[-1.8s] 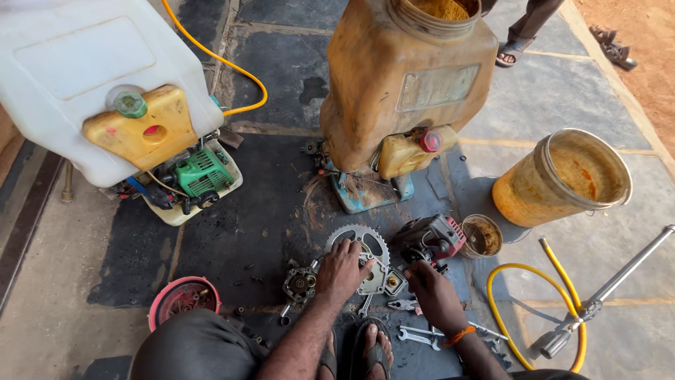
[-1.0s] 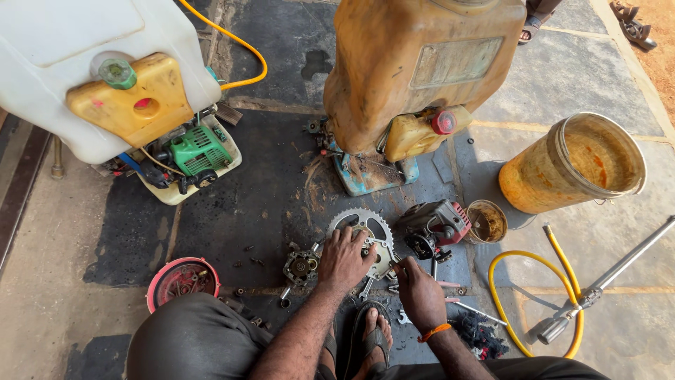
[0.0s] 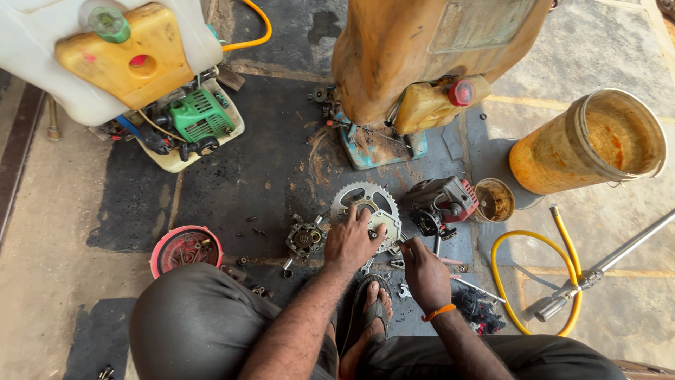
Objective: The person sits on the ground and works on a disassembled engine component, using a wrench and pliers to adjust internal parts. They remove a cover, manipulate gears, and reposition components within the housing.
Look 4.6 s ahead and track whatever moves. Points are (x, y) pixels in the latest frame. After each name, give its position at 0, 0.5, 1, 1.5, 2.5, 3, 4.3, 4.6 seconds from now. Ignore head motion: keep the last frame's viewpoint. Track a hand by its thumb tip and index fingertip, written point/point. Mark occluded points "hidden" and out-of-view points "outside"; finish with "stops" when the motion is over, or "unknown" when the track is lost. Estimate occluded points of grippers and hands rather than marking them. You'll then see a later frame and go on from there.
left hand: (382, 226)/(360, 217) (381, 223)/(360, 218) (381, 223)/(359, 221) (379, 222)/(357, 218) (379, 217)/(358, 206) (387, 231)/(362, 209) (388, 233)/(364, 195) (380, 262)/(368, 197)
right hand: (404, 245)/(409, 247) (401, 244)/(407, 246) (402, 243)/(405, 243) (400, 242)/(405, 244) (383, 220)/(395, 215) (579, 211)/(553, 209) (395, 244)/(401, 245) (397, 237)/(402, 238)

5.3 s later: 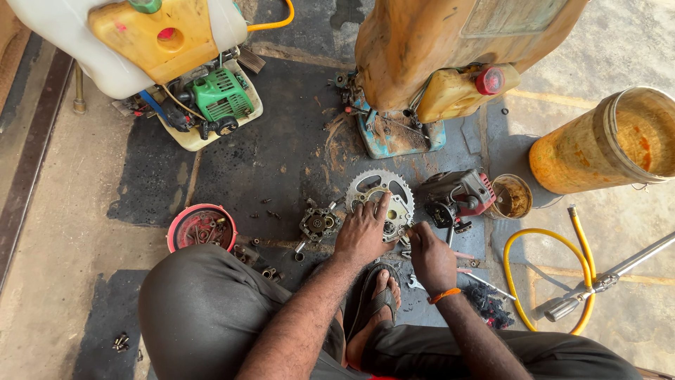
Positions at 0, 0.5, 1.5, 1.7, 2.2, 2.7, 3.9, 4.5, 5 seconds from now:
left hand: (395, 244)/(383, 189) (394, 245)/(381, 190) (393, 246)/(392, 184) (394, 246)/(392, 185) (392, 246)/(389, 188) (398, 244)/(383, 177) (414, 238)/(405, 168) (399, 246)/(379, 183) (395, 257)/(378, 184)
right hand: (408, 236)/(413, 236) (407, 238)/(412, 237) (413, 231)/(416, 232) (409, 231)/(414, 233) (407, 227)/(414, 230) outside outside outside (510, 235)/(505, 239)

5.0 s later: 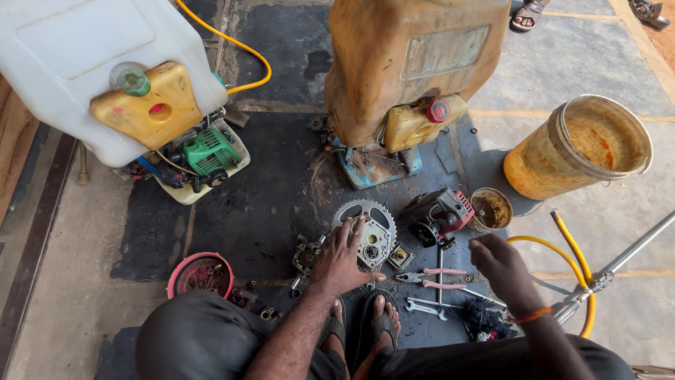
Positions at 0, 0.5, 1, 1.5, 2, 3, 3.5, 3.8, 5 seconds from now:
silver hexagonal pump housing cover: (371, 242) (371, 240) (371, 243) (369, 238) (368, 239) (328, 219) (313, 226) (299, 229) (267, 221)
left hand: (384, 280)/(358, 213) (382, 262)/(347, 203) (368, 227)/(328, 200) (378, 243)/(340, 210) (384, 233)/(363, 209) (307, 199)/(325, 205) (293, 213)/(315, 210) (287, 211)/(299, 211) (276, 208)/(255, 200)

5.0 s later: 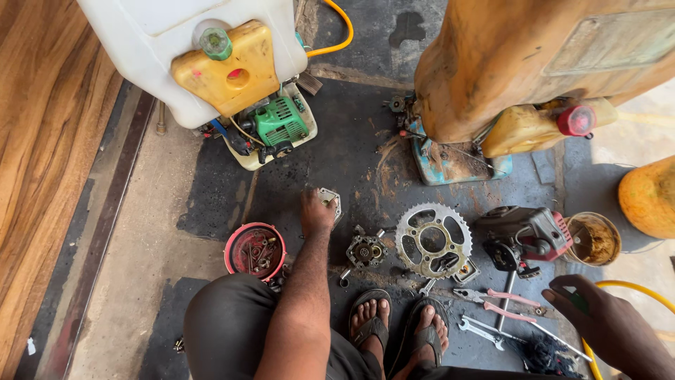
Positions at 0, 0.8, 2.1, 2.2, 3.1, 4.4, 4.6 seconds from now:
dark pump housing with gear and bearing: (365, 250) (368, 246) (449, 250) (453, 252) (456, 258) (461, 265) (461, 264)
small metal hand tool: hidden hidden (551, 312) (538, 307) (501, 302) (491, 273) (496, 266)
left hand: (338, 192)/(318, 180) (380, 259)/(361, 217) (437, 270)/(436, 213) (442, 274)/(444, 217) (439, 275)/(443, 209) (456, 289)/(447, 225) (453, 294)/(449, 225)
right hand: (563, 310)/(550, 290) (554, 303)/(562, 297) (553, 314)/(542, 309) (540, 312)/(532, 307) (505, 305)/(503, 300) (495, 275)/(491, 275) (497, 268)/(496, 267)

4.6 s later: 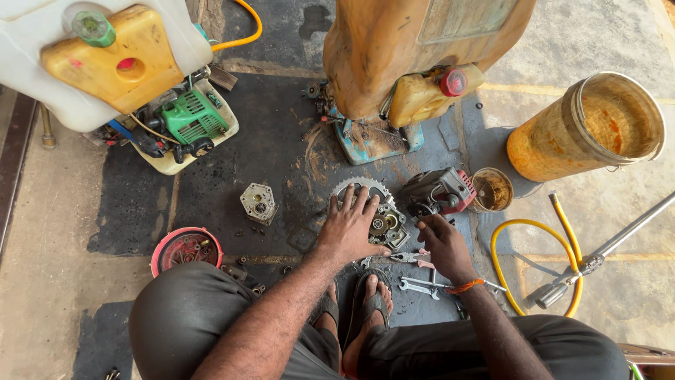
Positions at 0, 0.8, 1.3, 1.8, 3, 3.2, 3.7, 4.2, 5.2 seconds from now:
small metal hand tool: (419, 224) (412, 232) (411, 238) (408, 234) (395, 231) stops
left hand: (386, 256)/(374, 195) (357, 244)/(373, 184) (383, 254)/(365, 194) (389, 247)/(364, 186) (389, 249)/(363, 188) (388, 249)/(363, 189) (388, 250)/(364, 189) stops
right hand: (420, 225)/(419, 225) (414, 235)/(414, 238) (412, 239)/(411, 238) (409, 233)/(408, 235) (397, 231)/(400, 231) (397, 231)/(400, 231) (396, 231)/(400, 232) (400, 230)/(402, 227) (398, 233)/(400, 232)

